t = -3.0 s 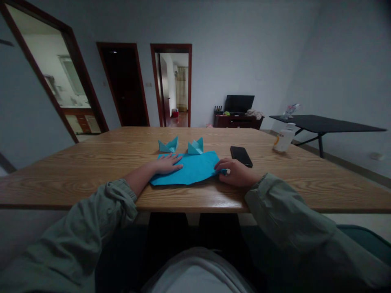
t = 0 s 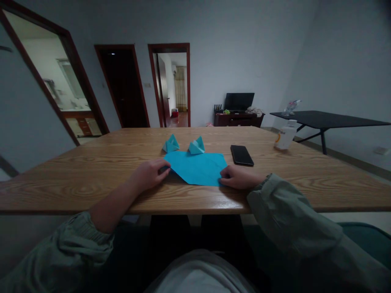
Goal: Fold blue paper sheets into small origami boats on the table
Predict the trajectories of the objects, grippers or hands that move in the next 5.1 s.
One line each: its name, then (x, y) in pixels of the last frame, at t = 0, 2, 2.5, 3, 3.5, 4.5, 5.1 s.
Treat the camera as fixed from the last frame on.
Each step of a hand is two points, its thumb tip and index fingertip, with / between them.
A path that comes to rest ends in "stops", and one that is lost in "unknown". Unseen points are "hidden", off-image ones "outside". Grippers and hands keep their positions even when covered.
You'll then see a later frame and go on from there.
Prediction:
right hand: (220, 182)/(230, 184) (221, 176)/(228, 181) (214, 166)/(221, 167) (197, 160)/(202, 152) (202, 154)/(203, 154) (200, 145)/(200, 147) (197, 150)/(200, 155)

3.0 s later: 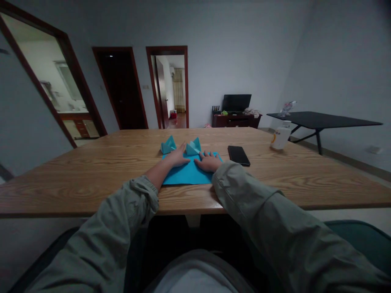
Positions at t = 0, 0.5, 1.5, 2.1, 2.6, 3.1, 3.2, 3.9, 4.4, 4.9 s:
light blue origami paper boat: (193, 147) (193, 148) (192, 148) (190, 150) (185, 148) (192, 143) (193, 143) (192, 144) (186, 143) (190, 145)
left hand: (192, 161)/(190, 144) (184, 155)/(185, 152) (186, 149)/(186, 139) (190, 148)/(189, 146) (186, 143)/(184, 140) (197, 149)/(194, 138) (196, 148)/(194, 137) (187, 145)/(193, 137) (183, 137)/(185, 139) (192, 147)/(192, 142)
right hand: (194, 160)/(200, 153) (200, 154)/(201, 154) (198, 145)/(197, 148) (195, 150)/(198, 155) (188, 159)/(185, 143) (195, 151)/(195, 137) (195, 149)/(196, 135) (195, 147)/(192, 138) (195, 150)/(192, 138) (192, 149)/(192, 145)

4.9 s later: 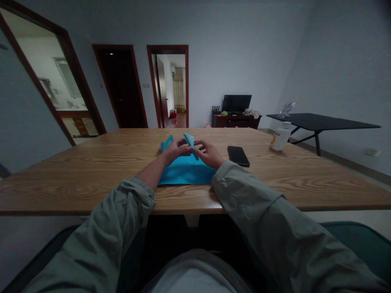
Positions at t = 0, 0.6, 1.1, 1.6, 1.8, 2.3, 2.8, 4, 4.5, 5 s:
light blue origami paper boat: (191, 145) (191, 144) (194, 143) (195, 142) (191, 143) (190, 148) (190, 156) (191, 156) (191, 152) (195, 143)
right hand: (193, 149)/(193, 145) (194, 151)/(196, 140) (195, 148)/(196, 149) (197, 147)/(198, 147) (201, 147)/(203, 149) (205, 150)/(204, 142) (201, 161)/(200, 158) (207, 156)/(205, 154) (208, 154)/(208, 154) (210, 148)/(213, 151)

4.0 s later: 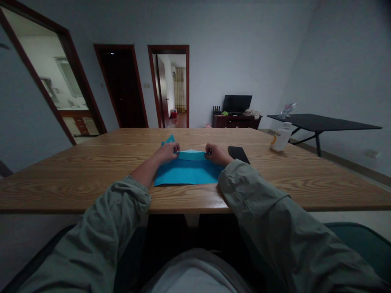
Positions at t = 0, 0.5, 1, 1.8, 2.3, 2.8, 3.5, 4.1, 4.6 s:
light blue origami paper boat: (191, 155) (191, 151) (195, 142) (194, 143) (194, 139) (196, 146) (194, 146) (196, 147) (201, 139)
left hand: (177, 155)/(179, 152) (177, 150)/(176, 150) (175, 142)/(170, 143) (178, 158)/(179, 144) (194, 152)/(196, 135) (188, 146)/(191, 139) (184, 154)/(185, 149) (181, 154)/(180, 156) (191, 154)/(186, 151)
right hand: (207, 155)/(206, 153) (208, 153)/(209, 153) (211, 148)/(214, 150) (210, 145)/(215, 149) (204, 145)/(206, 147) (200, 144)/(201, 135) (200, 150)/(208, 140) (207, 147)/(208, 147) (211, 139)/(210, 138)

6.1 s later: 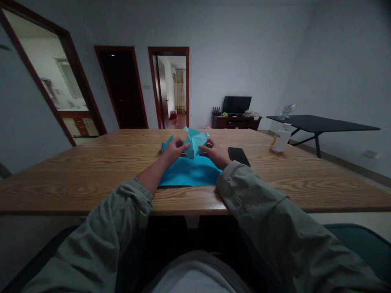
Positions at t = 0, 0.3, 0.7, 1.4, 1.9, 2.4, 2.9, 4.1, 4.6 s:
light blue origami paper boat: (195, 142) (195, 142) (194, 135) (195, 141) (192, 143) (188, 138) (186, 140) (193, 135) (193, 135)
left hand: (191, 145)/(185, 146) (198, 159)/(191, 149) (194, 152)/(187, 141) (193, 151)/(190, 145) (187, 144)/(179, 135) (184, 140)/(180, 139) (183, 139)/(180, 136) (188, 142)/(184, 139) (194, 146)/(192, 142)
right hand: (199, 146)/(202, 143) (199, 145)/(202, 142) (196, 150)/(196, 144) (194, 150)/(194, 146) (198, 147)/(196, 141) (195, 150)/(203, 133) (192, 157)/(190, 149) (199, 145)/(197, 146) (195, 148)/(197, 152)

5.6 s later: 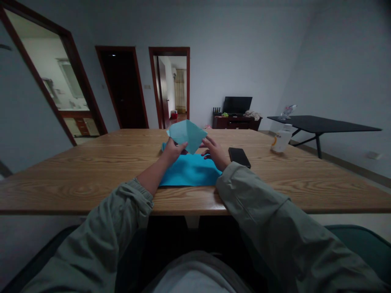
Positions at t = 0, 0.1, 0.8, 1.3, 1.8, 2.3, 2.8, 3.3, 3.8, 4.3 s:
light blue origami paper boat: (187, 135) (187, 135) (192, 146) (192, 145) (190, 150) (182, 136) (197, 139) (193, 139) (195, 137) (193, 156)
left hand: (189, 142)/(183, 136) (189, 143)/(182, 135) (189, 140)/(192, 137) (192, 141)/(189, 140) (194, 146)/(192, 140) (172, 130)/(169, 130) (186, 140)/(182, 133) (191, 143)/(193, 135) (187, 144)/(188, 143) (192, 139)/(190, 139)
right hand: (202, 140)/(202, 137) (201, 140)/(204, 135) (199, 146)/(196, 150) (202, 147)/(197, 145) (200, 148)/(196, 146) (201, 148)/(199, 134) (205, 139)/(201, 142) (198, 145)/(192, 140) (201, 146)/(198, 144) (197, 143)/(195, 143)

